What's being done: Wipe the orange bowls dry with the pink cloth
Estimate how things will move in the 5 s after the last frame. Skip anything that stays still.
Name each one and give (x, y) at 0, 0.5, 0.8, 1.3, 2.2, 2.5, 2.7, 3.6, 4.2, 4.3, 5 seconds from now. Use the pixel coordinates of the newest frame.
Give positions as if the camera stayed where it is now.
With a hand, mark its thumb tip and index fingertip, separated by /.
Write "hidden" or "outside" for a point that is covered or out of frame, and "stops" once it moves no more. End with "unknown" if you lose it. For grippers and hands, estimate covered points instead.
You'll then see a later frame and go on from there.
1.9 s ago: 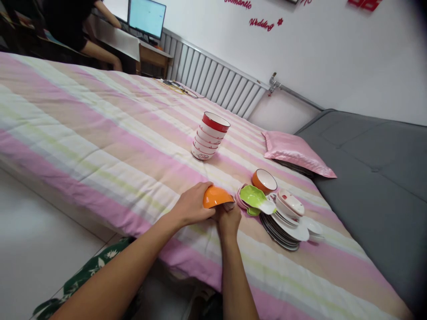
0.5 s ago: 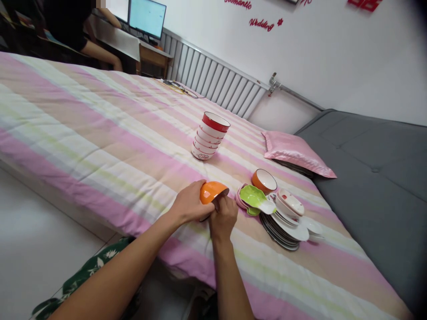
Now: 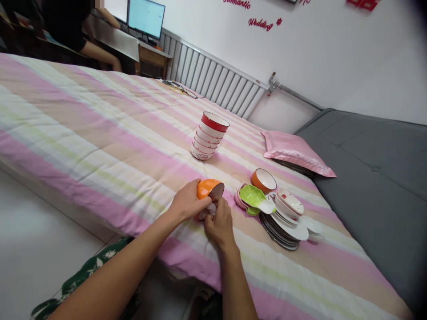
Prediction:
orange bowl: (210, 194) (210, 193) (208, 194) (210, 193) (215, 194) (216, 195) (215, 194) (211, 196) (213, 199) (215, 200) (218, 201)
pink cloth: (211, 209) (214, 208) (221, 191) (221, 197) (219, 208) (223, 207) (226, 205) (243, 194) (228, 186) (230, 189) (235, 198)
left hand: (209, 198)/(206, 189) (208, 197)/(205, 187) (207, 197)/(206, 189) (208, 199)/(205, 189) (221, 206)/(210, 181) (224, 208)/(211, 182) (221, 205)/(210, 181) (207, 202)/(206, 184) (210, 212)/(216, 185) (210, 214)/(218, 186) (211, 216)/(219, 188)
right hand: (212, 217)/(210, 200) (214, 211)/(210, 197) (218, 204)/(213, 192) (206, 207)/(202, 197) (217, 199)/(216, 196) (222, 198)/(219, 191) (227, 198)/(224, 191) (242, 199)/(255, 195) (227, 204)/(226, 189) (230, 205)/(228, 190) (232, 203)/(234, 192)

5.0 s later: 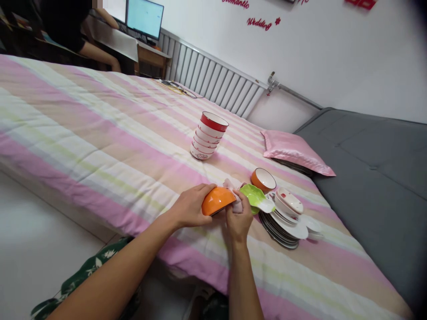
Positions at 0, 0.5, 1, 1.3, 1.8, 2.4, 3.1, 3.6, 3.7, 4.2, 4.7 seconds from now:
orange bowl: (218, 200) (210, 204) (212, 205) (218, 203) (221, 202) (213, 197) (209, 197) (207, 193) (207, 193) (218, 196) (226, 199)
pink cloth: (234, 197) (219, 195) (220, 197) (230, 200) (236, 196) (229, 203) (227, 202) (222, 198) (222, 198) (229, 211) (224, 214)
left hand: (210, 215)/(219, 187) (211, 215)/(216, 195) (212, 216)/(217, 185) (210, 218)/(216, 180) (211, 219)/(216, 182) (211, 208)/(206, 181) (203, 198)/(197, 186) (209, 184)/(202, 195) (208, 183)/(202, 196) (209, 182)/(210, 190) (206, 187)/(213, 198)
right hand: (231, 202)/(234, 191) (222, 208)/(215, 192) (225, 210)/(216, 197) (229, 207)/(226, 194) (228, 201)/(232, 193) (221, 202)/(226, 194) (220, 203)/(224, 195) (221, 198)/(226, 190) (215, 199)/(221, 190) (214, 204)/(216, 193) (249, 204)/(238, 192)

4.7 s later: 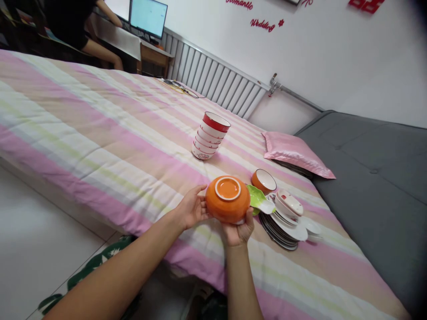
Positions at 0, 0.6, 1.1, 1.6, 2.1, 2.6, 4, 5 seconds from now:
orange bowl: (228, 199) (216, 193) (196, 179) (200, 186) (203, 193) (202, 192) (227, 205) (220, 194)
pink cloth: (226, 214) (221, 217) (228, 207) (213, 197) (218, 199) (217, 192) (242, 200) (219, 196)
left hand: (208, 186)/(215, 198) (204, 174)/(211, 174) (187, 167)/(192, 166) unknown
right hand: (250, 205)/(239, 193) (232, 196)/(225, 191) (234, 198)/(234, 195) (209, 205)/(214, 188) (221, 198)/(220, 185) (215, 201)/(220, 186) (246, 201)/(240, 191) (218, 206)/(212, 196)

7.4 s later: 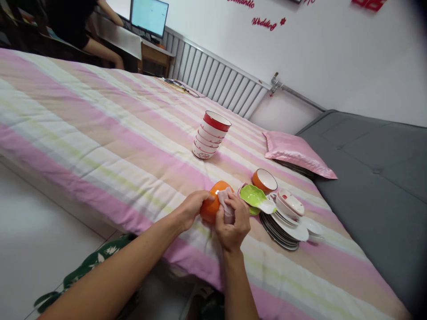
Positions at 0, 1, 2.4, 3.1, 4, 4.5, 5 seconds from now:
orange bowl: (214, 203) (214, 201) (218, 210) (225, 216) (213, 215) (220, 211) (219, 208)
pink cloth: (226, 205) (231, 219) (231, 197) (242, 220) (224, 195) (234, 221) (232, 225)
left hand: (214, 200)/(215, 201) (204, 193)/(204, 195) (212, 200)/(214, 205) (217, 207)/(218, 214) (216, 202)/(219, 209) (213, 202)/(212, 207) unknown
right hand: (223, 208)/(224, 201) (236, 200)/(235, 195) (234, 205)/(228, 195) (243, 202)/(239, 195) (222, 210)/(215, 197) (240, 202)/(234, 193) (239, 200)/(236, 192)

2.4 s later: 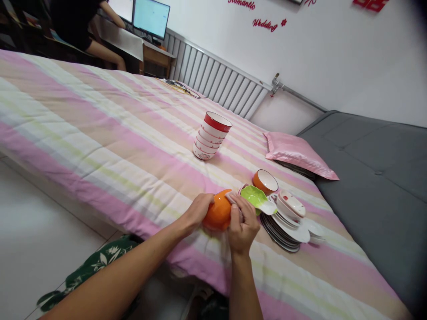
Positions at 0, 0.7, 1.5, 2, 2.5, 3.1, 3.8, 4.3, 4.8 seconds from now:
orange bowl: (218, 211) (225, 216) (213, 216) (221, 211) (220, 208) (225, 207) (218, 202) (210, 199) (203, 198)
pink cloth: (232, 197) (243, 221) (225, 196) (235, 222) (232, 225) (233, 221) (225, 223) (218, 221) (213, 211)
left hand: (212, 201)/(215, 205) (217, 207)/(219, 214) (217, 202)/(220, 210) (214, 203)/(213, 207) unknown
right hand: (235, 206)/(229, 196) (243, 203)/(239, 196) (223, 211)/(215, 198) (241, 203)/(235, 193) (240, 201)/(237, 193) (239, 201)/(235, 193) (233, 200)/(230, 189) (226, 200)/(225, 189) (210, 205)/(219, 189)

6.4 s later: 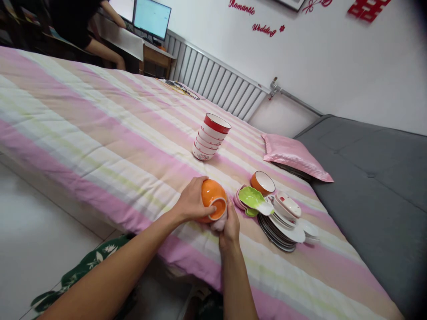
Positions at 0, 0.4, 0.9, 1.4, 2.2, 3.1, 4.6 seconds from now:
pink cloth: (219, 223) (226, 222) (220, 226) (219, 222) (223, 218) (223, 199) (233, 202)
left hand: (214, 207)/(208, 179) (214, 215)/(217, 180) (216, 219)/(225, 185) (213, 218)/(217, 184) (211, 215)/(212, 181) (212, 213)/(215, 183) (212, 212)/(209, 180)
right hand: (230, 202)/(224, 193) (241, 202)/(239, 194) (235, 202)/(229, 192) (234, 199)/(227, 191) (230, 209)/(233, 197) (232, 204)/(230, 197) (238, 201)/(238, 193)

